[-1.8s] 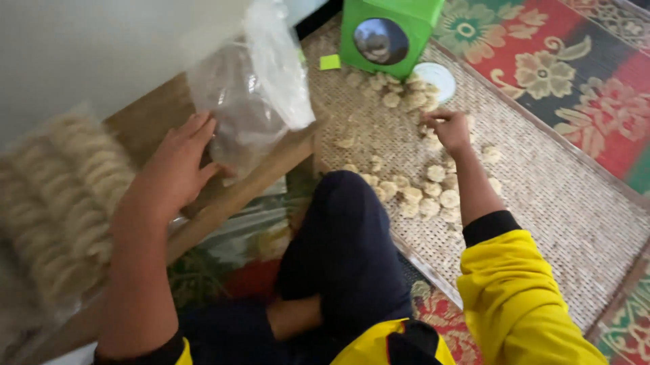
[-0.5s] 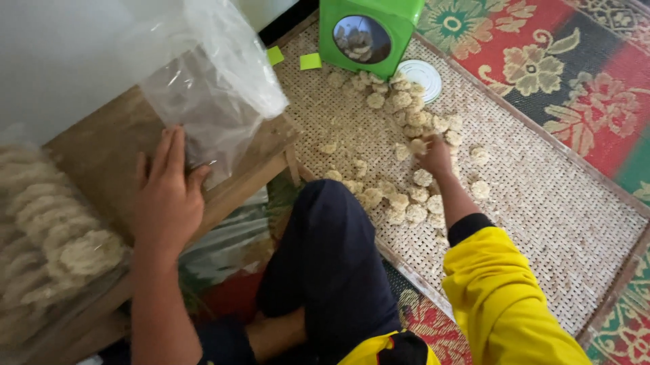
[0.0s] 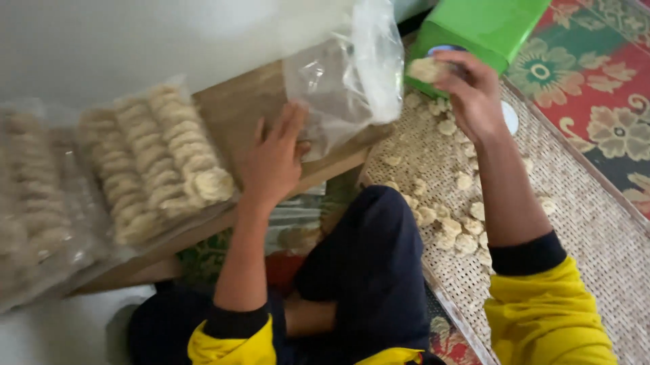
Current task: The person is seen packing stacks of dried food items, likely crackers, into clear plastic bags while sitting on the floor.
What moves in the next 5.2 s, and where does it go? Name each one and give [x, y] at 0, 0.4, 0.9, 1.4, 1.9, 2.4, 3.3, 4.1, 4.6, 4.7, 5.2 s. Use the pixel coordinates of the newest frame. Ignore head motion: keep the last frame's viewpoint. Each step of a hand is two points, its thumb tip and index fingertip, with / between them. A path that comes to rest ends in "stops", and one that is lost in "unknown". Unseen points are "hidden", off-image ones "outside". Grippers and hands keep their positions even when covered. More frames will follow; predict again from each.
clear plastic bag: [345, 79] [326, 83] [308, 91] [288, 98] [300, 91] [315, 81] [314, 84] [314, 79] [342, 60] [343, 60] [346, 64]
round rice cracker: [425, 70] [329, 100] [299, 121] [280, 122] [285, 121] [291, 121] hidden hidden [301, 108] [301, 111] [292, 120]
left hand: [299, 146]/[301, 109] [302, 149]/[272, 116] [287, 154]/[276, 118] [309, 141]/[306, 117] [304, 136]/[301, 106] [294, 146]/[269, 104] [296, 118]/[290, 104] [313, 140]/[283, 95] [290, 111]/[282, 104] [287, 114]/[277, 97] [303, 121]/[278, 97]
right hand: [438, 81]/[438, 58] [358, 90]/[367, 90] [317, 118]/[308, 101] [306, 119]/[296, 102] [306, 122]/[294, 104] [311, 125]/[299, 106] [301, 115]/[287, 94] [298, 110]/[281, 84] [328, 118]/[305, 90] [325, 105]/[307, 91] [319, 116]/[302, 103]

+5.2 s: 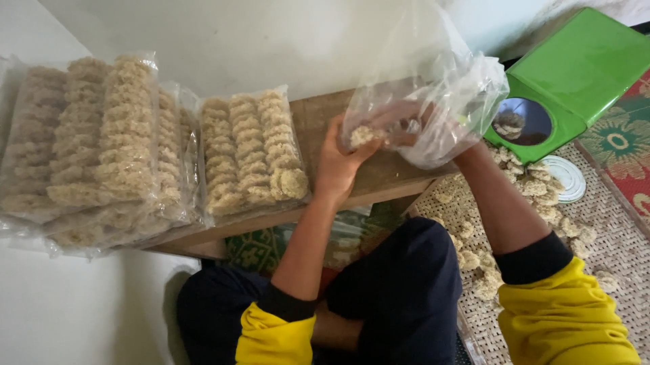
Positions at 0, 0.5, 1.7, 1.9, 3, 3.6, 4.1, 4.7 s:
clear plastic bag: [427, 96] [440, 95] [427, 100] [423, 99] [418, 95] [414, 92] [414, 91] [411, 98]
left hand: [376, 140]/[356, 115] [390, 142]/[352, 114] [383, 134]/[359, 115] [371, 122]/[359, 116] [360, 135]/[345, 112] [355, 157]/[364, 125] [350, 156]/[345, 114] [356, 158]/[348, 116]
right hand: [390, 138]/[377, 124] [389, 143]/[390, 131] [381, 138]/[381, 123] [378, 145]/[379, 130] [379, 150]/[378, 132] [381, 157]/[379, 133] [378, 139]/[370, 125] [380, 152]/[372, 138]

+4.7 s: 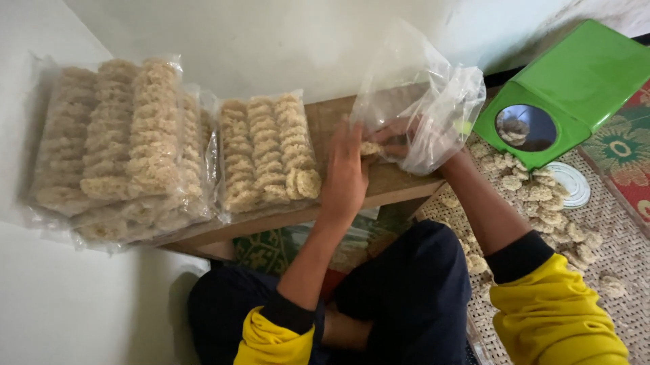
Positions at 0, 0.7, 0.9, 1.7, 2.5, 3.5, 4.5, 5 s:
clear plastic bag: [418, 103] [414, 105] [415, 105] [411, 102] [411, 105] [412, 111] [400, 111] [408, 112]
round rice cracker: [370, 148] hidden hidden [368, 140] hidden [368, 142] [357, 143] [364, 141]
left hand: [366, 159]/[359, 119] [367, 158]/[369, 139] [371, 158]/[369, 144] [362, 157]/[366, 134] [363, 164]/[371, 140] [371, 157]/[369, 136] [358, 152]/[360, 129] [361, 154]/[368, 128]
right hand: [388, 155]/[381, 141] [387, 150]/[380, 137] [386, 145]/[379, 132] [386, 141]/[379, 129] [386, 132]/[380, 120] [411, 120]/[406, 109] [456, 257]/[456, 223] [473, 235]/[477, 231]

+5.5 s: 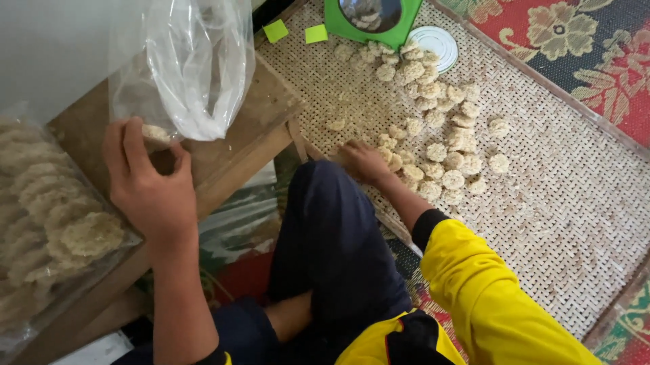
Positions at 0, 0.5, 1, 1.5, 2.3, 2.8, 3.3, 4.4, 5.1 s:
clear plastic bag: [185, 67] [178, 68] [185, 64] [189, 63] [198, 65] [201, 66] [201, 62] stops
round rice cracker: [154, 135] [155, 135] [175, 134] [180, 136] [187, 139] [180, 135] stops
round rice cracker: hidden [382, 103] [234, 61] [183, 96] [183, 119] [180, 115] [180, 111] stops
left hand: [171, 147]/[140, 122] [175, 147]/[138, 129] [187, 141]/[155, 124] [190, 143]/[157, 124] [205, 147]/[147, 114] [195, 144]/[146, 111] [185, 144]/[136, 105] [192, 142]/[134, 109] [192, 141]/[137, 109]
right hand: [339, 164]/[336, 145] [394, 94]/[386, 93] [245, 85]/[247, 56] [193, 88]/[219, 70] [188, 114]/[199, 88] [191, 128]/[193, 100] [192, 133]/[183, 102] [201, 131]/[184, 101] [203, 130]/[185, 102]

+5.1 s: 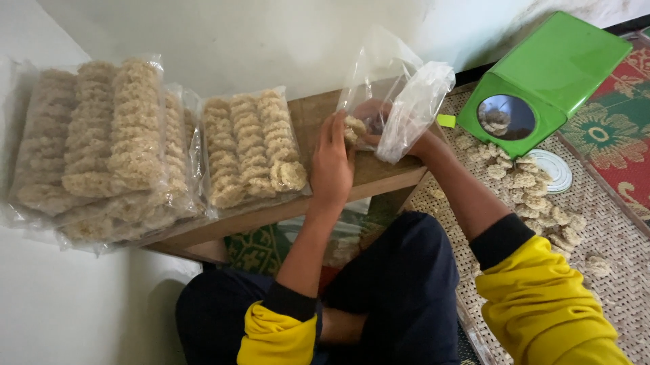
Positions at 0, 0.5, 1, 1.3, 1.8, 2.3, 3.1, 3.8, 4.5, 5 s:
left hand: [352, 144]/[341, 108] [353, 148]/[338, 108] [355, 144]/[335, 108] [354, 146]/[333, 108] [354, 148]/[335, 110] [361, 140]/[348, 107] [350, 135]/[350, 120] [348, 140]/[342, 112] stops

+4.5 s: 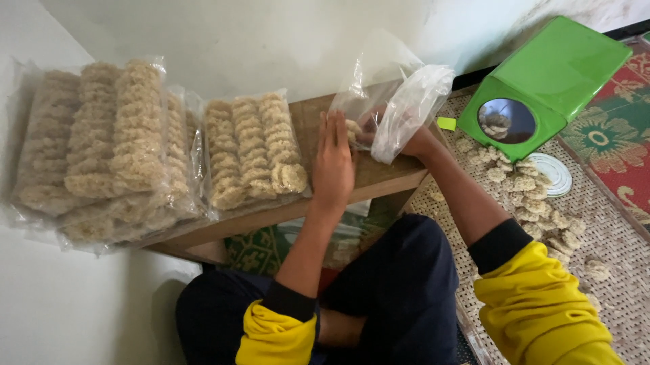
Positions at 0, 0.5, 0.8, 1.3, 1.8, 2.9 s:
left hand: [353, 148]/[340, 112] [357, 150]/[344, 112] [353, 146]/[344, 111] [350, 134]/[353, 115] [354, 134]/[358, 118] [348, 139]/[352, 109]
right hand: [363, 142]/[355, 129] [362, 143]/[355, 129] [363, 143]/[354, 131] [363, 141]/[354, 131] [381, 136]/[374, 126] [460, 229]/[474, 213]

